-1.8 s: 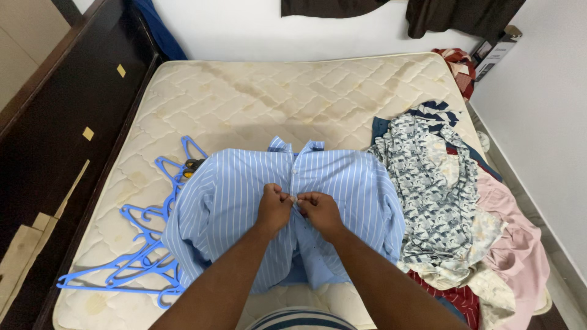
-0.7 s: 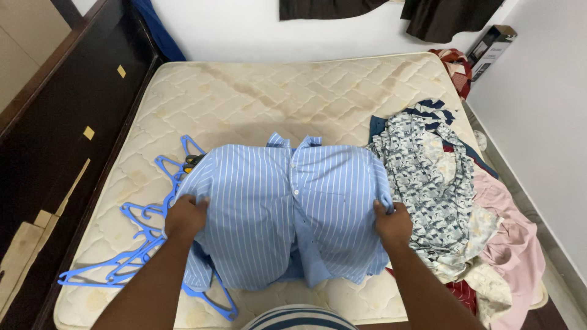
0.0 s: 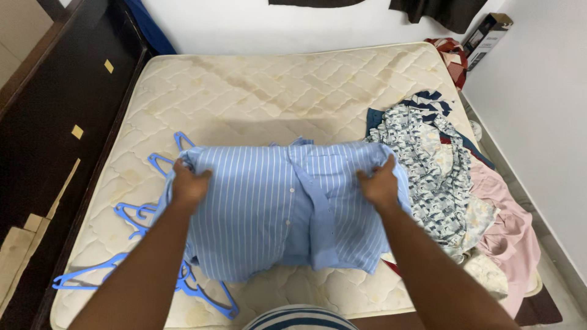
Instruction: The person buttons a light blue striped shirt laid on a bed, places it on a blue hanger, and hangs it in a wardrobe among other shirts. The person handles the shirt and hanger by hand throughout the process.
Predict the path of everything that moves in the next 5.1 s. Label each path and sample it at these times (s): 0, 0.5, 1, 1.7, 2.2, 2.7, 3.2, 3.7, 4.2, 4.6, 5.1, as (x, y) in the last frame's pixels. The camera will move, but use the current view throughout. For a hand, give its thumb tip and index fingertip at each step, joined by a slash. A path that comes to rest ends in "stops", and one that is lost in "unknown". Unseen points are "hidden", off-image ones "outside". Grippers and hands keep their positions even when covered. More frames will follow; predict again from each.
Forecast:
left hand: (208, 169)/(181, 158) (293, 191)/(289, 192) (296, 189)/(295, 192) (294, 187)/(293, 186) (297, 189)/(294, 186) (294, 191)/(287, 180) (247, 181)/(233, 172) (216, 186)/(212, 195) (209, 151)/(207, 149) (246, 178)/(226, 160) (292, 191)/(287, 188)
right hand: (361, 170)/(389, 156) (306, 189)/(314, 187) (302, 192)/(301, 194) (303, 191)/(300, 191) (298, 197)/(300, 193) (302, 193)/(301, 194) (335, 192)/(344, 185) (388, 192)/(388, 208) (397, 161)/(397, 162) (348, 180)/(356, 174) (314, 187)/(327, 178)

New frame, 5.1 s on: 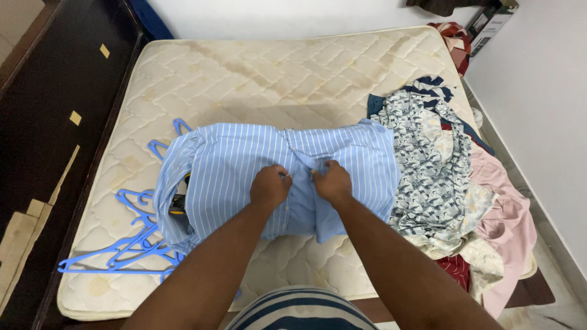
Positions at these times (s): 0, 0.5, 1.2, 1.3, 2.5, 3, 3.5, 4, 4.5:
left hand: (290, 178)/(286, 175) (294, 179)/(293, 178) (296, 176)/(293, 175) (296, 177)/(292, 173) (292, 177)/(277, 163) (289, 178)/(277, 162) (289, 189)/(282, 191) (292, 216)/(286, 210) (291, 214)/(289, 213)
right hand: (312, 174)/(326, 165) (312, 182)/(316, 169) (304, 180)/(301, 180) (303, 182)/(301, 182) (295, 184)/(295, 179) (305, 174)/(303, 174) (304, 203)/(311, 198) (303, 212)/(308, 209) (301, 215)/(304, 212)

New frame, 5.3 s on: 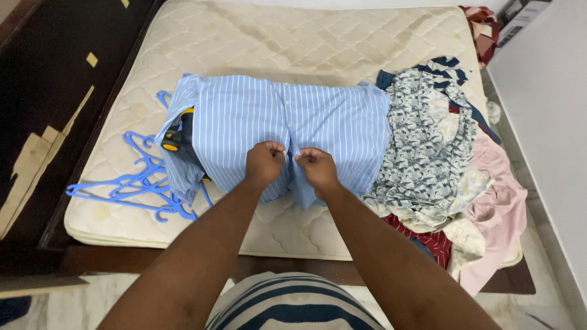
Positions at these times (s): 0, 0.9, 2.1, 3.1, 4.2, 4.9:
left hand: (282, 153)/(282, 150) (289, 156)/(292, 157) (262, 147)/(246, 133) (191, 81)/(191, 82) (284, 143)/(285, 141) (294, 137)/(292, 140)
right hand: (296, 158)/(297, 155) (297, 161)/(294, 160) (317, 155)/(330, 148) (394, 103)/(401, 106) (288, 150)/(300, 141) (301, 140)/(300, 142)

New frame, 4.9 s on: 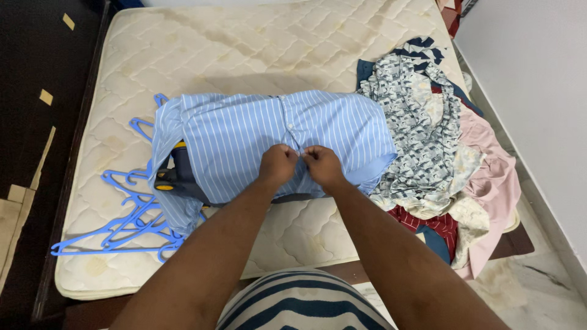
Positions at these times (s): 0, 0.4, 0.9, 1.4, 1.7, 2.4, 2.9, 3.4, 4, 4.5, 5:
light blue striped shirt: (284, 143) (284, 144) (283, 144) (285, 144) (284, 144) (286, 146) (286, 146) (302, 129) (278, 162) (280, 153) (281, 155)
left hand: (295, 153)/(292, 156) (293, 156)/(295, 159) (293, 153)/(295, 159) (297, 152)/(295, 162) (298, 150)/(297, 159) (279, 144)/(278, 150) (201, 140)/(194, 141) (159, 91)/(172, 85) (205, 166)/(198, 175) (218, 160)/(201, 153) (180, 133)/(187, 133)
right hand: (303, 155)/(302, 157) (302, 156)/(300, 156) (301, 155)/(298, 156) (296, 160)/(299, 158) (297, 158)/(299, 156) (333, 143)/(331, 138) (381, 140)/(387, 144) (441, 87)/(429, 83) (369, 174)/(367, 177) (354, 150)/(359, 134) (379, 130)/(373, 119)

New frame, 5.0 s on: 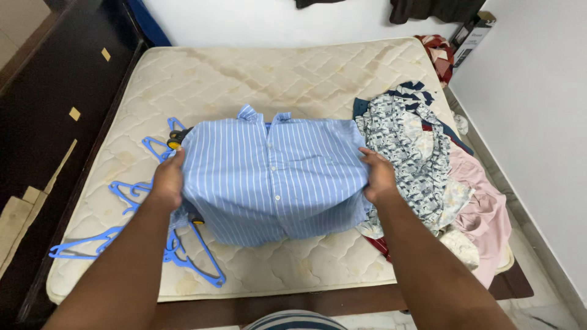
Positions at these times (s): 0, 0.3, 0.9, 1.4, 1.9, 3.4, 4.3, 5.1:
light blue striped shirt: (274, 178) (271, 181) (266, 197) (266, 201) (264, 202) (281, 237) (234, 318) outside
blue plastic hanger: hidden (263, 111) (266, 122) (268, 127) (274, 127) (282, 159) (165, 243) outside
left hand: (184, 153)/(191, 155) (192, 172)/(199, 175) (201, 172)/(184, 161) (225, 165)/(209, 137) (228, 168)/(219, 147) (248, 182)/(243, 180) outside outside
right hand: (364, 159)/(360, 149) (347, 196)/(341, 189) (335, 166)/(353, 156) (338, 173)/(345, 159) (342, 187)/(357, 168) (290, 166)/(290, 160) (232, 220)/(240, 216) outside

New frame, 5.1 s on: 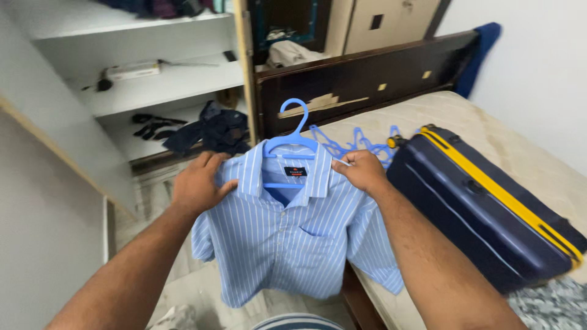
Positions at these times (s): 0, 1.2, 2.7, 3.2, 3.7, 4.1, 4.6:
light blue striped shirt: (284, 225) (202, 170) (148, 96) (135, 78) (130, 54) (129, 45) (118, 17)
blue plastic hanger: (293, 140) (190, 98) (137, 35) (120, 15) outside outside outside
left hand: (237, 184)/(227, 155) (144, 163)/(127, 127) (94, 80)/(81, 55) (77, 57)/(64, 35) (76, 36)/(61, 14) (78, 25)/(63, 3) outside
right hand: (332, 165)/(341, 170) (254, 131)/(241, 104) (196, 72)/(186, 49) (180, 52)/(169, 29) (170, 31)/(157, 10) (166, 27)/(154, 5) outside

